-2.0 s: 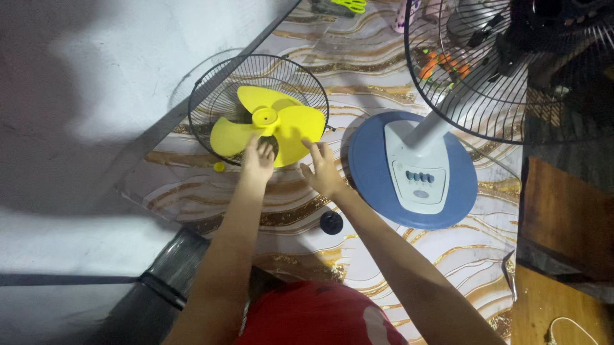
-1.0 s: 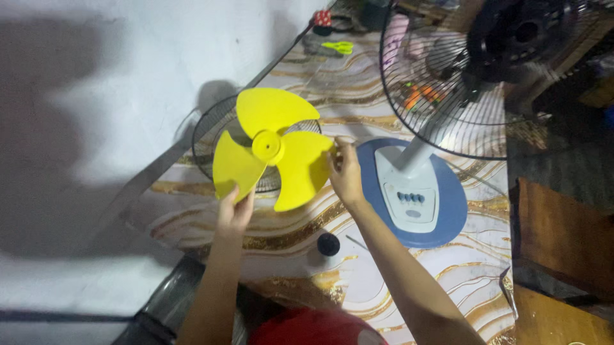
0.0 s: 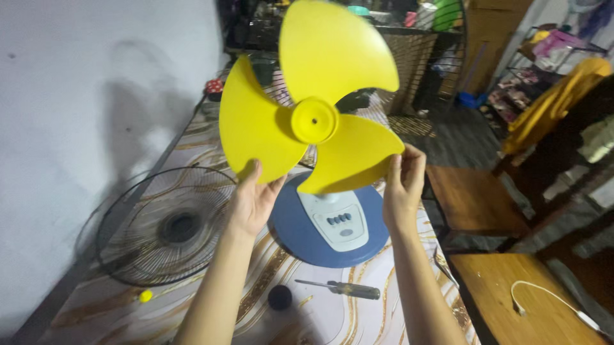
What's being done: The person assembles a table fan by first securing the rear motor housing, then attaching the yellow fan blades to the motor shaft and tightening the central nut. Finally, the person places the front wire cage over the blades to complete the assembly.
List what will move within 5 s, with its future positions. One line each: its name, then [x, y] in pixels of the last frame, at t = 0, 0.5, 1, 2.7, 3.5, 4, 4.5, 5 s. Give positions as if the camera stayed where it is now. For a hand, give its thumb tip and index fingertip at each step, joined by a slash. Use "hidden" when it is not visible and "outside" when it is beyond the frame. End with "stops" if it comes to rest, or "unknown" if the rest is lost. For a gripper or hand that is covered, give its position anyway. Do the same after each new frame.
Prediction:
yellow three-blade fan propeller: [314, 121] [367, 86] [370, 87] [339, 127] [360, 86] stops
round black blade nut: [279, 297] [279, 297] [279, 297] [279, 297] [283, 291] [293, 228] [350, 145] [391, 70]
left hand: [256, 163]/[261, 150] [298, 111]/[303, 101] [297, 106]/[304, 96] [335, 150]/[330, 127] [285, 304]/[281, 280] [296, 238]/[292, 219] [342, 162]/[340, 136] [354, 93]/[354, 65]
right hand: [395, 157]/[397, 148] [397, 116]/[422, 93] [374, 98]/[396, 70] [348, 148]/[372, 132] [291, 305]/[281, 279] [298, 238]/[301, 214] [345, 153]/[362, 135] [380, 90]/[403, 65]

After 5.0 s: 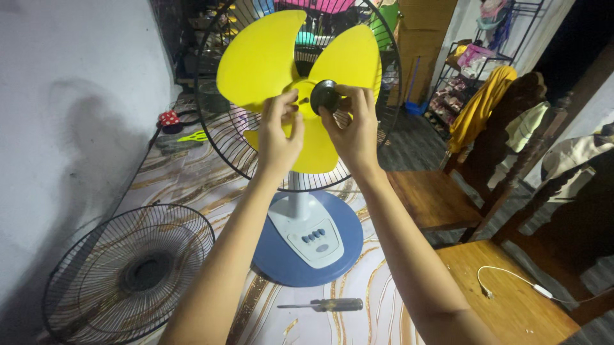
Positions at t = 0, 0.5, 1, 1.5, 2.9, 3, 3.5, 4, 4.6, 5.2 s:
round black blade nut: [325, 97] [306, 105] [305, 103] [307, 99] stops
left hand: [301, 116]/[296, 93] [295, 120]/[293, 94] [297, 125]/[292, 98] [303, 139]/[281, 115] [309, 131]/[291, 91] [308, 128]/[289, 89] [310, 126]/[288, 90] [309, 122]/[294, 88] [305, 130]/[294, 88] [304, 128]/[294, 85]
right hand: [322, 112]/[337, 89] [304, 121]/[310, 96] [302, 123]/[299, 96] [307, 119]/[309, 86] [308, 122]/[301, 96] [303, 120]/[305, 93] [313, 118]/[300, 96] [305, 122]/[296, 107] [310, 126]/[298, 110] [306, 128]/[296, 106]

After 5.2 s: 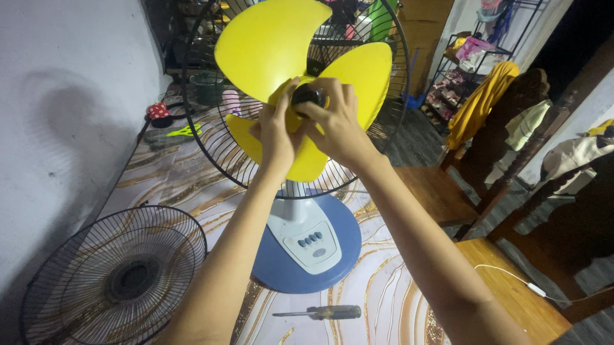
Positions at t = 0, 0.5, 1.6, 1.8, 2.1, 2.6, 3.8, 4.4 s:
left hand: [304, 127]/[294, 80] [310, 126]/[297, 81] [312, 125]/[297, 82] [311, 125]/[297, 82] [307, 111]/[288, 79] [311, 121]/[292, 80] [316, 120]/[299, 84] [319, 118]/[299, 84]
right hand: [308, 128]/[298, 104] [310, 116]/[317, 95] [312, 123]/[329, 98] [310, 123]/[316, 88] [307, 116]/[302, 100] [305, 114]/[316, 90] [309, 126]/[298, 114] [311, 117]/[312, 98]

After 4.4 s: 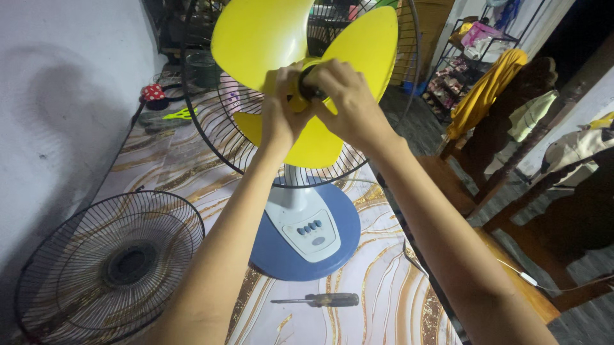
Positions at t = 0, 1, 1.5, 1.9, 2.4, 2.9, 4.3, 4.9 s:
left hand: [321, 102]/[301, 65] [307, 87]/[300, 69] [307, 87]/[301, 66] [319, 100]/[301, 68] [317, 94]/[301, 71] [311, 94]/[301, 68] [320, 103]/[299, 68] [319, 101]/[300, 67]
right hand: [313, 101]/[314, 80] [305, 89]/[318, 69] [316, 100]/[310, 77] [303, 79]/[325, 69] [305, 85]/[312, 65] [303, 87]/[316, 72] [301, 95]/[319, 66] [308, 88]/[310, 78]

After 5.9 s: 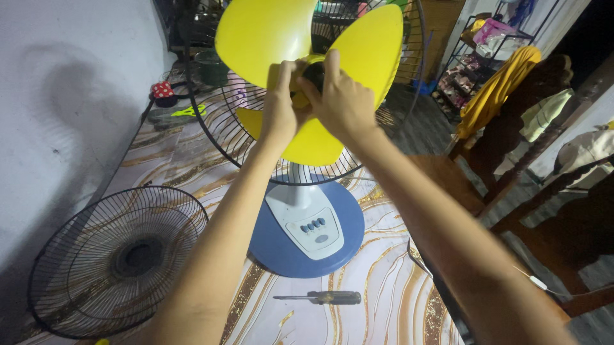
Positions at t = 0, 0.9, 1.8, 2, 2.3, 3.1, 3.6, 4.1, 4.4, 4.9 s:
right hand: [302, 81]/[326, 64] [319, 99]/[310, 91] [312, 87]/[316, 79] [312, 94]/[311, 87] [312, 96]/[313, 82] [318, 89]/[311, 83] [319, 98]/[312, 87] [310, 88]/[316, 76] [326, 94]/[308, 91] [319, 92]/[312, 74]

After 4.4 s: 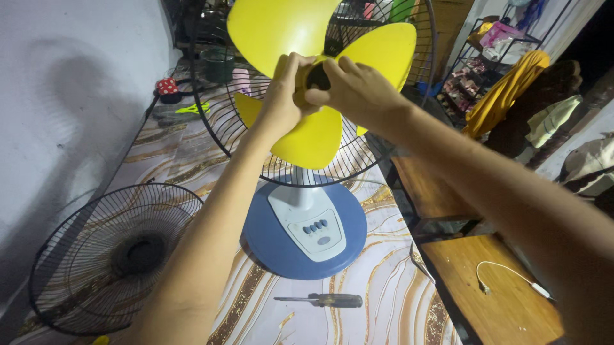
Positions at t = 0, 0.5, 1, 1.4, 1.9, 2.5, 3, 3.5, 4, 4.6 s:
left hand: [324, 104]/[311, 63] [323, 103]/[309, 66] [325, 103]/[310, 64] [324, 102]/[310, 62] [326, 103]/[310, 59] [326, 101]/[310, 63] [325, 103]/[309, 63] [309, 123]/[294, 75] [200, 244]/[188, 233] [174, 278]/[180, 269]
right hand: [330, 96]/[312, 92] [323, 93]/[316, 75] [315, 97]/[330, 65] [330, 103]/[319, 74] [332, 97]/[318, 77] [320, 92]/[326, 72] [328, 96]/[315, 83] [312, 115]/[310, 72] [225, 238]/[210, 222] [234, 237]/[222, 224]

